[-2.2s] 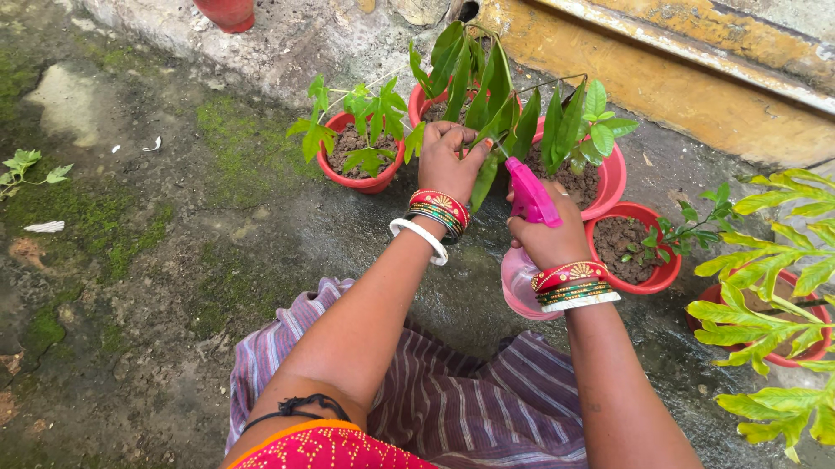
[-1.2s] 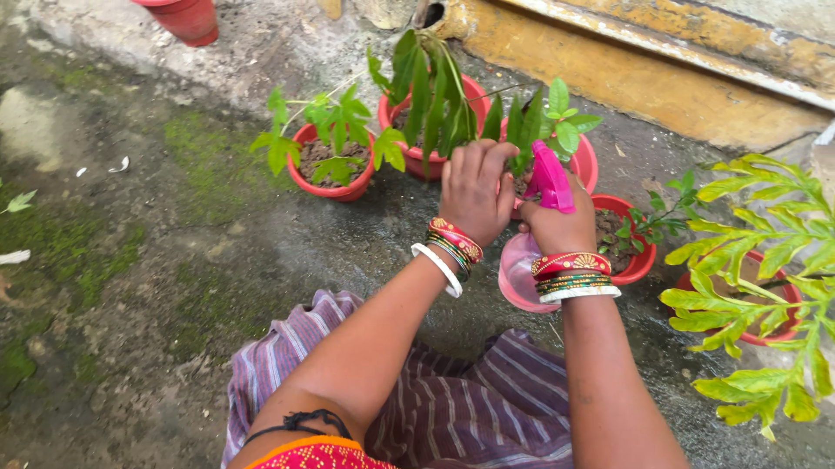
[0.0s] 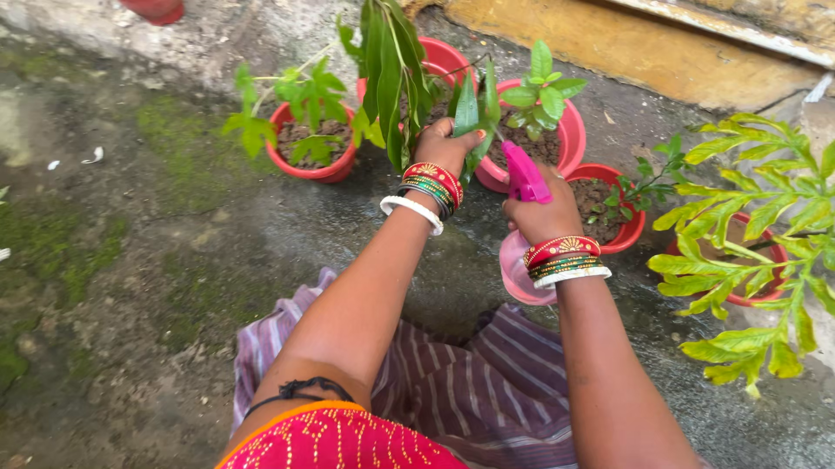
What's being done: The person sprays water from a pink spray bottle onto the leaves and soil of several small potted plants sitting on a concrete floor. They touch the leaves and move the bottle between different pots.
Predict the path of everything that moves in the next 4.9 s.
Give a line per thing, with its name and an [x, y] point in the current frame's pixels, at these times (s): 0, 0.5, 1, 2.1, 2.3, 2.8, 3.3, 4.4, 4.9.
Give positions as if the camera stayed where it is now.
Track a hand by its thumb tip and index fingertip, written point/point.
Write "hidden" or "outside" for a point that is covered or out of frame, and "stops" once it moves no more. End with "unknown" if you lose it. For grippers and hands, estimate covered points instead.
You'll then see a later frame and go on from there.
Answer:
pink spray bottle: [530, 225] [537, 255] [521, 232] [537, 225] [536, 230] [540, 217] [528, 215] [521, 225] [527, 212]
left hand: [480, 135]/[475, 129] [485, 153]/[477, 133] [489, 145]/[483, 134] [471, 125]/[475, 122] [469, 134]/[470, 112] [457, 143]/[460, 115] [473, 142]/[472, 127] [444, 141]/[456, 97] [472, 145]/[472, 96]
right hand: [508, 205]/[512, 182] [513, 234]/[519, 208] [497, 214]/[507, 189] [512, 207]/[516, 181] [510, 212]/[512, 192] [514, 199]/[516, 176] [505, 198]/[509, 179] [495, 211]/[496, 190] [501, 178]/[514, 165]

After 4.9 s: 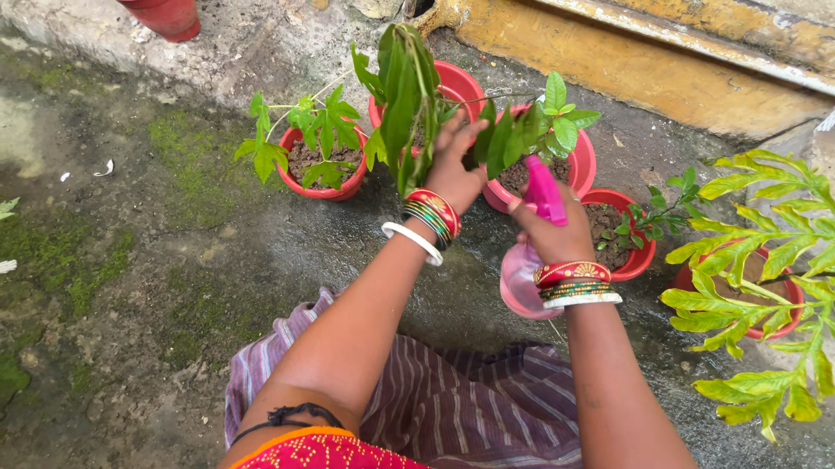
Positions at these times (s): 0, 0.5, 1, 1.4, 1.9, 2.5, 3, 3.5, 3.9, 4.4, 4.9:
pink spray bottle: [538, 240] [544, 224] [527, 222] [524, 225] [529, 230] [528, 233] [531, 236] [531, 230] [527, 226] [518, 225] [532, 215]
left hand: [483, 168]/[484, 121] [557, 258]/[540, 164] [539, 241]/[535, 162] [559, 235]/[527, 164] [565, 236]/[542, 177] [566, 239]/[546, 194] [567, 240]/[543, 203] [566, 230]/[551, 185] [562, 220]/[550, 191] [555, 222]/[524, 172] [570, 209]/[544, 165]
right hand: [512, 205]/[525, 192] [527, 184]/[560, 170] [577, 202]/[565, 165] [588, 150]/[591, 139] [590, 132]/[574, 139] [562, 157]/[558, 142] [588, 161]/[584, 142] [589, 163]/[588, 146] [578, 164]/[575, 156] [576, 165]/[578, 151] [575, 166]/[574, 156]

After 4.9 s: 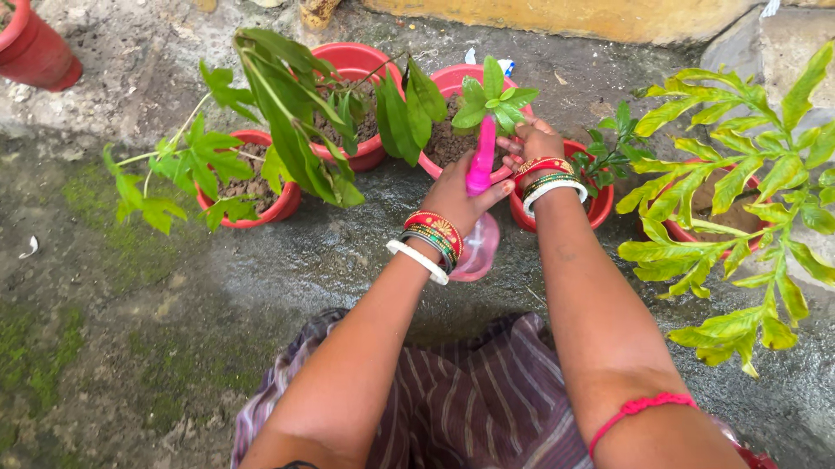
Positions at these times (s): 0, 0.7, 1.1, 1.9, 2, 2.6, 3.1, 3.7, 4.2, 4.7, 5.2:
pink spray bottle: [478, 202] [468, 201] [470, 203] [474, 206] [474, 206] [462, 203] [461, 204] [455, 200] [450, 202] [457, 205] [463, 206]
left hand: [514, 188]/[478, 144] [503, 190]/[475, 162] [503, 195]/[472, 166] [506, 200]/[473, 161] [507, 198]/[473, 161] [493, 195]/[463, 162] [490, 196]/[457, 160] [482, 192]/[448, 154] [484, 191]/[458, 160] [488, 199]/[456, 155] [496, 200]/[465, 160]
right hand: [518, 129]/[516, 118] [509, 97]/[512, 104] [504, 120]/[499, 115] [505, 125]/[503, 120] [506, 128]/[505, 121] [524, 122]/[524, 110] [526, 115]/[523, 108] [532, 114]/[520, 118] [481, 112]/[469, 115] [492, 107]/[486, 100] [495, 121]/[500, 113]

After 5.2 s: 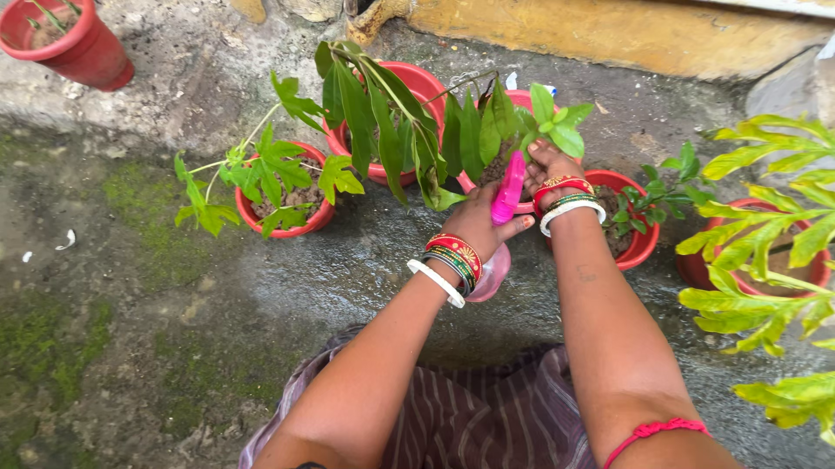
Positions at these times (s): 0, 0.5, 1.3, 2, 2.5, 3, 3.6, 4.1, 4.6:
pink spray bottle: [498, 227] [502, 244] [498, 240] [508, 218] [504, 214] [506, 221] [516, 233] stops
left hand: [533, 224]/[502, 182] [535, 242]/[503, 214] [530, 241]/[500, 204] [540, 215]/[503, 175] [536, 212]/[503, 166] [539, 217]/[508, 169] [549, 234]/[516, 187] [548, 233]/[515, 189] [548, 235]/[512, 203]
right hand: [532, 145]/[537, 138] [533, 158]/[533, 151] [525, 161]/[527, 144] [592, 135]/[594, 125] [525, 122]/[530, 94] [540, 119]/[549, 130] [544, 142]/[548, 125] [568, 133]/[556, 129] [558, 140]/[555, 140]

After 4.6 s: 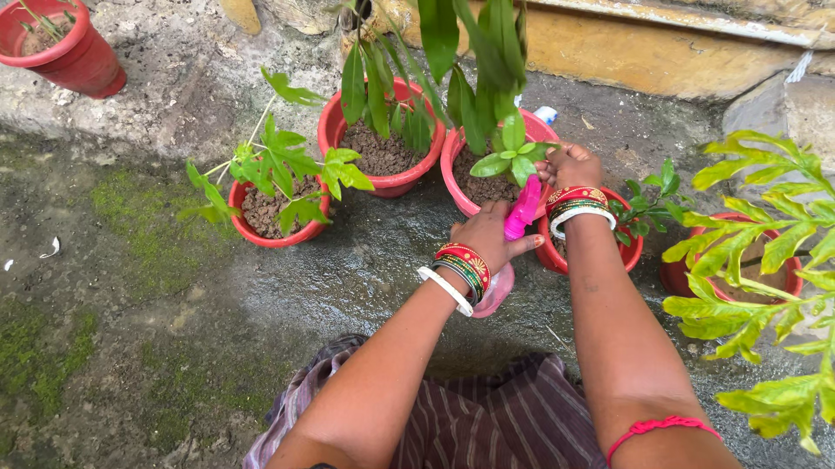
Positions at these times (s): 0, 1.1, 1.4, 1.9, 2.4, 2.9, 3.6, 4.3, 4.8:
pink spray bottle: [509, 244] [517, 223] [528, 275] [575, 307] [676, 300] [642, 322] [632, 320] stops
left hand: [543, 242]/[507, 210] [550, 209]/[513, 172] [567, 268]/[531, 221] [605, 306]/[584, 254] [644, 243]/[636, 221] [645, 217]/[648, 206] [606, 202]/[605, 170] [588, 211]/[597, 180] [577, 207]/[590, 195]
right hand: [551, 150]/[548, 150] [579, 204]/[574, 167] [530, 303]/[556, 232] [552, 303]/[607, 252] [666, 288]/[707, 251] [625, 312]/[651, 277] [614, 310]/[637, 270] [615, 310]/[631, 287] [619, 311]/[634, 286]

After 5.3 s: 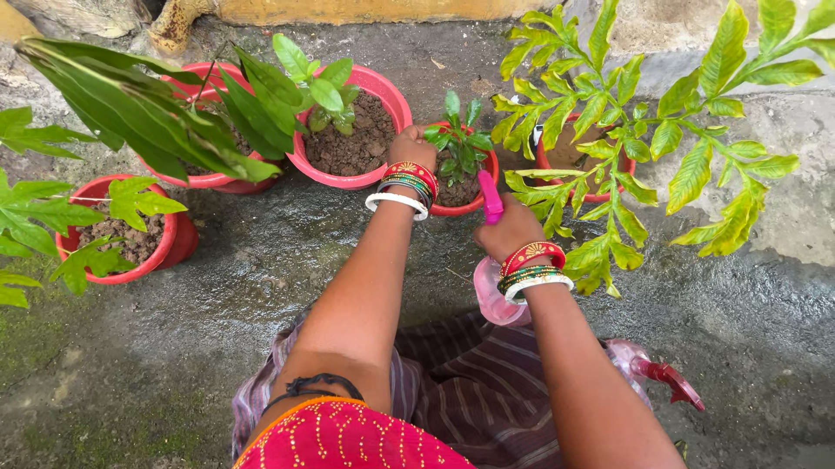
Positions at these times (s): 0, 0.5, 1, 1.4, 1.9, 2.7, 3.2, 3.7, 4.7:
pink spray bottle: [497, 246] [493, 245] [494, 241] [496, 238] [528, 213] [535, 250] [544, 272] [526, 263] [536, 262]
left hand: [426, 146]/[432, 131] [442, 136]/[448, 134] [450, 149]/[445, 133] [453, 136]/[452, 106] [531, 155]/[527, 129] [516, 156]/[509, 137] [502, 172]/[506, 153] [503, 145]/[501, 122] [526, 160]/[502, 142]
right hand: [483, 230]/[495, 212] [476, 235]/[485, 205] [475, 232]/[482, 198] [479, 227]/[491, 198] [514, 197]/[531, 166] [518, 234]/[532, 210] [526, 256]/[541, 226] [508, 251]/[520, 227] [515, 255]/[525, 223]

